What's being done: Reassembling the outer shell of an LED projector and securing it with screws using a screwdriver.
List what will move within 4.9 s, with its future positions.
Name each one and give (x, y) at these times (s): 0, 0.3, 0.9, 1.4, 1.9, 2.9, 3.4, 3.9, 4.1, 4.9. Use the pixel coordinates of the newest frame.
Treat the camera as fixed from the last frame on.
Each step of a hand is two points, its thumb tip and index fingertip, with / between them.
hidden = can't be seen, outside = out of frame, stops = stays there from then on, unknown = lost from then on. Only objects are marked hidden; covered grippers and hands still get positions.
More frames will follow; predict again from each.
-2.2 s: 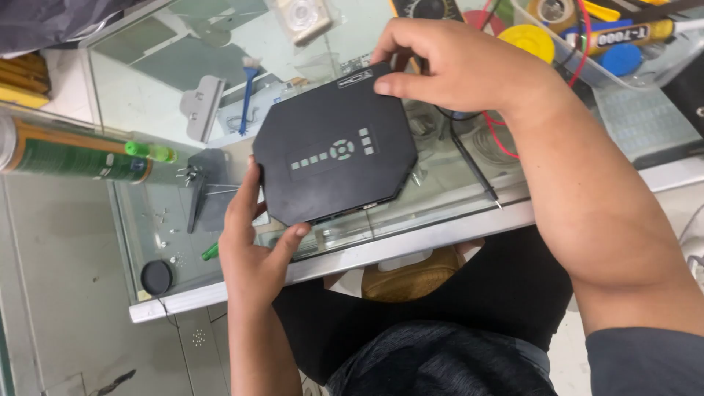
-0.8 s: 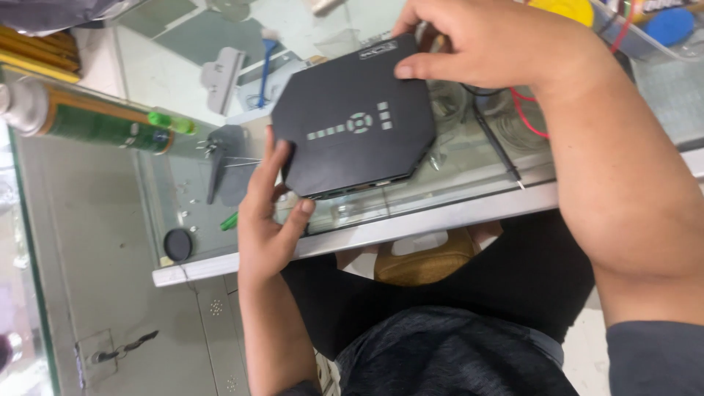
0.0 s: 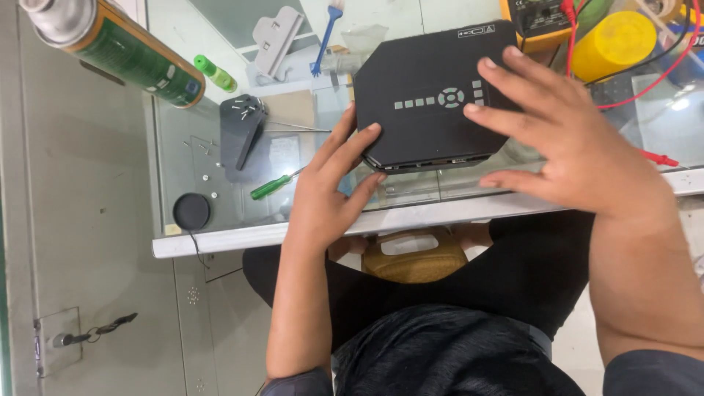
left hand: (379, 173)/(376, 130) (376, 172)/(368, 124) (381, 171)/(366, 127) (380, 170)/(363, 125) (387, 173)/(360, 114) (378, 165)/(352, 119) (367, 173)/(356, 137) (383, 174)/(363, 137) (380, 171)/(362, 139) (364, 164)/(348, 120)
right hand: (482, 183)/(469, 113) (472, 163)/(469, 117) (463, 161)/(473, 109) (470, 164)/(504, 82) (531, 139)/(527, 70) (530, 137)/(512, 77) (509, 133)/(512, 73) (502, 140)/(508, 75) (499, 140)/(504, 77) (495, 131)/(489, 103)

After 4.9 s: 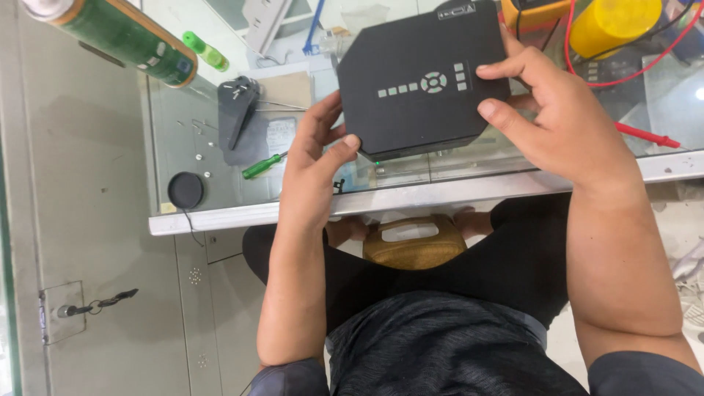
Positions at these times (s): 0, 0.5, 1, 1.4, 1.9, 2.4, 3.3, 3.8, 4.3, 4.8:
black LED projector: (422, 82) (423, 100) (430, 100) (427, 92) (443, 94) (447, 72) (399, 44) (403, 41) outside outside
left hand: (352, 140)/(338, 95) (361, 186)/(366, 150) (376, 158)/(355, 107) (355, 160)/(335, 107) (387, 114)/(387, 134) (384, 78)/(383, 62) (363, 89)/(347, 7) (365, 90)/(348, 12) outside outside
right hand: (487, 106)/(481, 77) (480, 100)/(457, 91) (387, 179)/(386, 147) (417, 185)/(404, 159) (463, 192)/(442, 173) (466, 156)/(446, 127) (440, 82)/outside (446, 79)/outside outside outside

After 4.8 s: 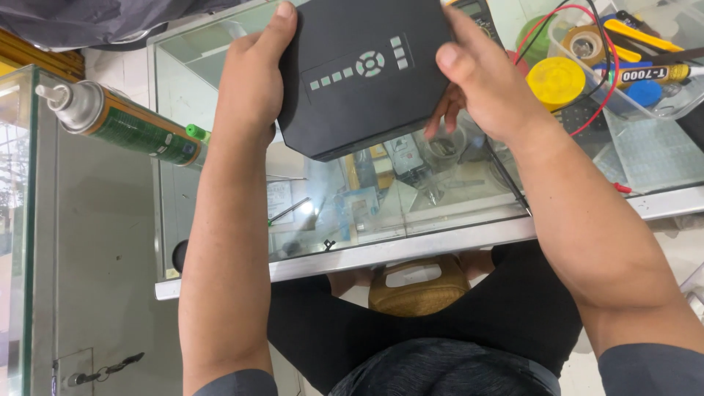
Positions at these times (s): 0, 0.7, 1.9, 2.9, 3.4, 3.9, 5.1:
black LED projector: (363, 73) (349, 130) (359, 167) (340, 158) (351, 123) (371, 86) (375, 94)
left hand: (288, 6)/(277, 67) (290, 94)/(313, 121) (302, 135)/(302, 156) (323, 207)/(306, 167) (306, 168)/(291, 110) (327, 123)/(312, 60) (331, 123)/(306, 62)
right hand: (441, 47)/(416, 17) (408, 98)/(386, 56) (411, 131)/(396, 94) (380, 202)/(359, 149) (402, 171)/(386, 64) (411, 124)/(436, 42) (419, 90)/(453, 29)

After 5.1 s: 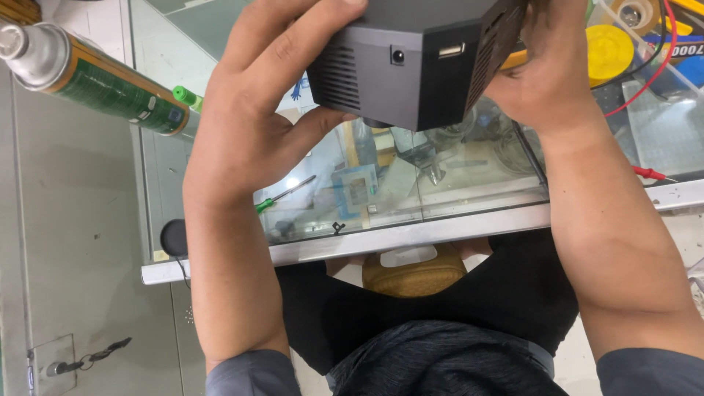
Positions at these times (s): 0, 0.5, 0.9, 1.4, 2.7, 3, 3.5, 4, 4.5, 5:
black LED projector: (416, 57) (388, 62) (398, 75) (406, 126) (415, 141) stops
left hand: (367, 90)/(349, 6) (321, 37)/outside (326, 29)/(336, 59) (348, 152)/(335, 132) (364, 169)/(332, 139) (362, 170)/(326, 145) (349, 178)/(334, 166) (205, 145)/(208, 131) (195, 142)/(193, 139) (337, 185)/(352, 185)
right hand: (455, 55)/outside (436, 102)/(448, 24) (443, 75)/(428, 44) (433, 93)/(428, 61) (438, 116)/(447, 54) (419, 139)/(400, 133) (419, 139)/(397, 136) (422, 120)/(397, 139) stops

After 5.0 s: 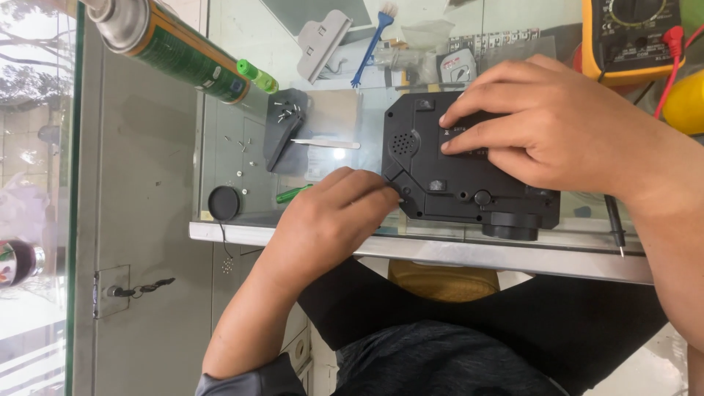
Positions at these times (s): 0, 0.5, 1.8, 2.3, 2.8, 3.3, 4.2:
left hand: (376, 195)/(391, 199) (395, 192)/(403, 211) (221, 165)/(235, 156) (262, 126)/(268, 120) (265, 117)/(277, 106) (330, 161)/(353, 162) (489, 209)/(490, 209)
right hand: (486, 137)/(451, 151) (485, 142)/(450, 150) (493, 118)/(453, 137) (492, 128)/(452, 149) (490, 130)/(451, 151) (488, 135)/(451, 141) (490, 127)/(450, 137)

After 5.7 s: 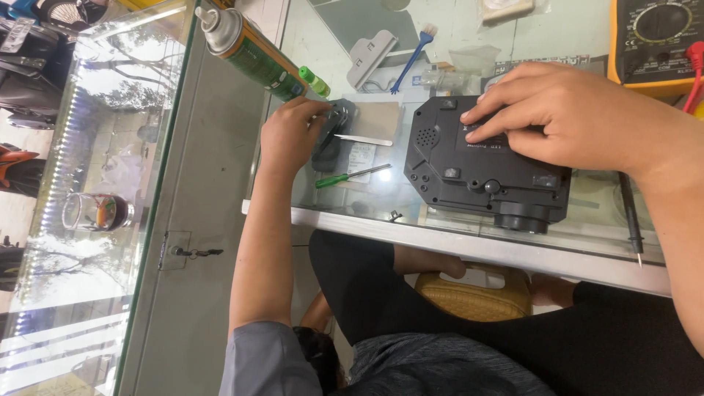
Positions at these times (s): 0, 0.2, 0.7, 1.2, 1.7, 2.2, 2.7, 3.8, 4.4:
left hand: (318, 118)/(328, 111) (325, 115)/(331, 114) (337, 112)/(341, 103) (414, 105)/(420, 103) (410, 110)/(418, 107) (301, 114)/(309, 106) (319, 108)/(318, 108) (541, 162)/(534, 185) (423, 80)/(417, 74)
right hand: (510, 130)/(472, 141) (510, 132)/(473, 139) (508, 129)/(471, 137) (510, 129)/(471, 138) (509, 129)/(470, 139) (514, 131)/(474, 141) (511, 131)/(473, 136) (550, 100)/(509, 104) (526, 108)/(504, 95)

